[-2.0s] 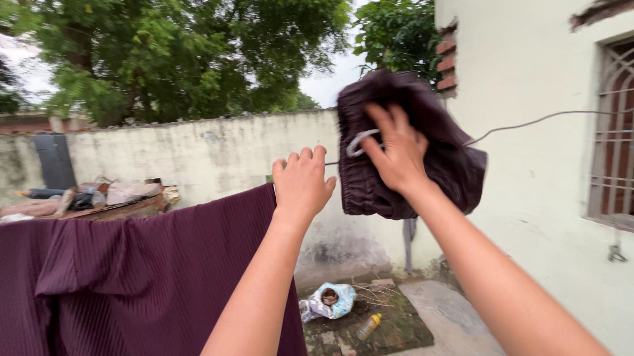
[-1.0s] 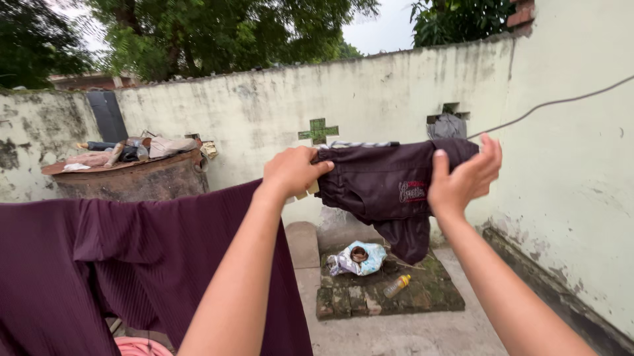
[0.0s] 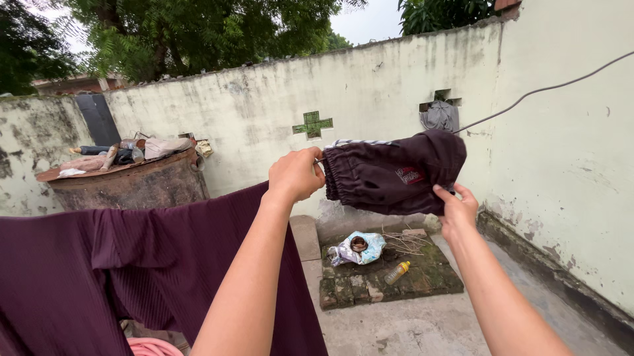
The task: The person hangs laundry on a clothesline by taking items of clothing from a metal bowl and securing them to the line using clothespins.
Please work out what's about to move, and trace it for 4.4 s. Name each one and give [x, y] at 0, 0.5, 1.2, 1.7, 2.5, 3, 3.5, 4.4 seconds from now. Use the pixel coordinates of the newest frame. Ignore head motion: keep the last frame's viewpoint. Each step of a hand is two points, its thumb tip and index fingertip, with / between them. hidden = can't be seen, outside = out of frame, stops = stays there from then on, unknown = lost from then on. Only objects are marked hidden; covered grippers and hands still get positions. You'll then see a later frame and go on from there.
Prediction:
dark brown shorts with red logo: [394, 175] [404, 180] [404, 180] [391, 181] [390, 188] [393, 183] [394, 181] [364, 190]
cream clothespin: hidden [318, 178] [318, 173] [359, 156] [367, 145] [373, 133] [373, 133] [334, 133]
left hand: [314, 174]/[321, 158] [310, 165]/[309, 140] [311, 165]/[310, 146] [333, 164]/[321, 140] [334, 172]/[319, 150] [312, 153]/[311, 129] [335, 147]/[326, 137] [297, 149]/[299, 151]
right hand: [436, 185]/[440, 181] [326, 182]/[328, 164] [326, 179]/[321, 179] [367, 162]/[367, 141] [369, 141]/[362, 128] [383, 151]/[388, 134] [383, 147]/[376, 128] [334, 121]/[331, 116]

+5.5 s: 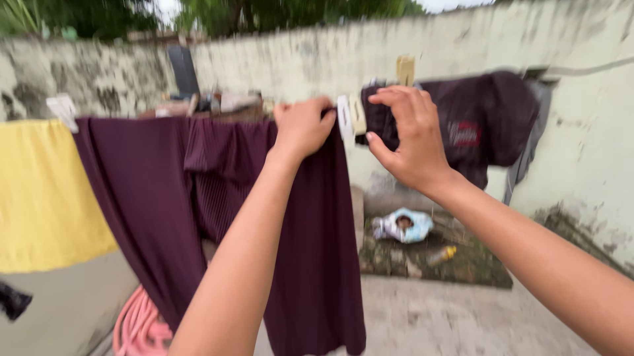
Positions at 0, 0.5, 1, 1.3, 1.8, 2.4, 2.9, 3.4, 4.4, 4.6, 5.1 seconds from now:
pale lilac lace top with strings: hidden outside outside outside outside outside outside outside [607, 318] outside outside
left hand: [333, 114]/[329, 112] [315, 271]/[309, 256] outside outside outside outside outside outside [595, 194]/[574, 170] outside outside
right hand: [373, 135]/[379, 98] [318, 298]/[313, 287] outside outside outside outside outside outside/[319, 350] outside outside outside

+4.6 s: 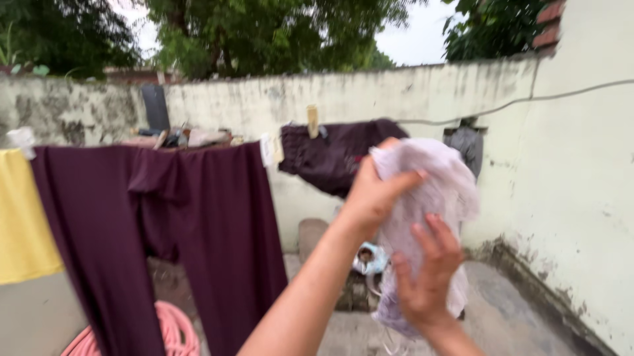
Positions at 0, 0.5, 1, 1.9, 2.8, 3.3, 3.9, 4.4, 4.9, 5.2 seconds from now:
pale lilac lace top with strings: [424, 218] [471, 137] [416, 181] hidden hidden hidden hidden hidden hidden hidden
left hand: [423, 179]/[422, 161] [432, 133]/[428, 98] [376, 155]/[366, 128] [336, 244]/[337, 217] outside outside outside outside outside outside
right hand: [407, 249]/[425, 228] [435, 121]/[435, 100] [395, 133]/[404, 140] [348, 237]/[342, 212] outside outside outside outside outside outside

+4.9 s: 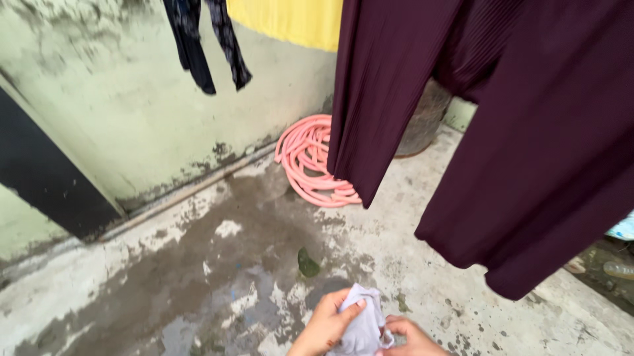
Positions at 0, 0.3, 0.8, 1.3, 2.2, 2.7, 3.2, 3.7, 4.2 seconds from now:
small white sleeveless shirt: [363, 319] [372, 284] [431, 250] [499, 235] hidden hidden hidden hidden hidden
left hand: [361, 305]/[364, 302] [328, 249]/[343, 252] [332, 167]/[348, 174] [358, 129]/[370, 141] unknown
right hand: [384, 351]/[377, 335] [417, 294]/[424, 287] [550, 212]/[544, 190] outside/[633, 176] unknown

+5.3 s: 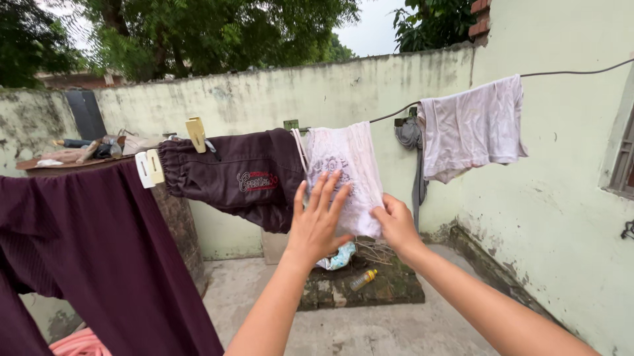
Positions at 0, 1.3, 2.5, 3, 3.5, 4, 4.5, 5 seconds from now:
cream clothespin: [196, 134] [196, 134] [196, 134] [196, 134] [196, 134] [268, 104] [291, 128] [290, 135]
pale lilac lace top with strings: [344, 178] [610, 259] [513, 83] stops
small white sleeveless shirt: [473, 129] [473, 129] [373, 137] [407, 130] [348, 135] stops
left hand: [350, 236]/[347, 185] [493, 170]/[480, 149] [310, 139]/[304, 139] [326, 126]/[329, 120] [297, 146]/[274, 124] [283, 149]/[272, 131] [294, 156]/[274, 140] [296, 158]/[276, 138]
right hand: [370, 211]/[370, 207] [588, 237]/[574, 218] [441, 79]/[446, 80] [380, 110]/[380, 113] [230, 116]/[229, 100] [266, 95]/[268, 95] [291, 116]/[294, 120] [291, 129]/[289, 126]

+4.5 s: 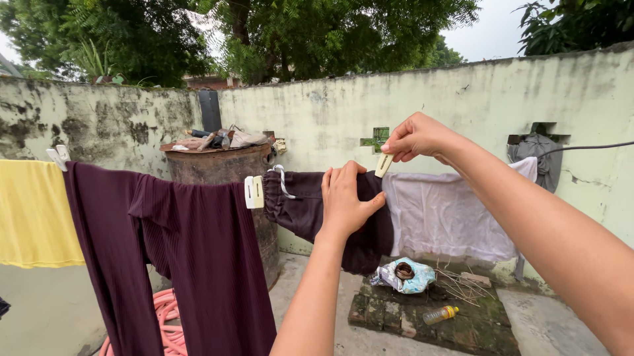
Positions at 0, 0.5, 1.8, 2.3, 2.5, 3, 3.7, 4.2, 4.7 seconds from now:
left hand: [381, 196]/[362, 175] [384, 196]/[364, 172] [346, 317]/[344, 280] outside outside outside outside outside outside
right hand: [385, 148]/[388, 151] [383, 163]/[381, 158] [347, 306]/[334, 277] outside outside outside outside outside outside

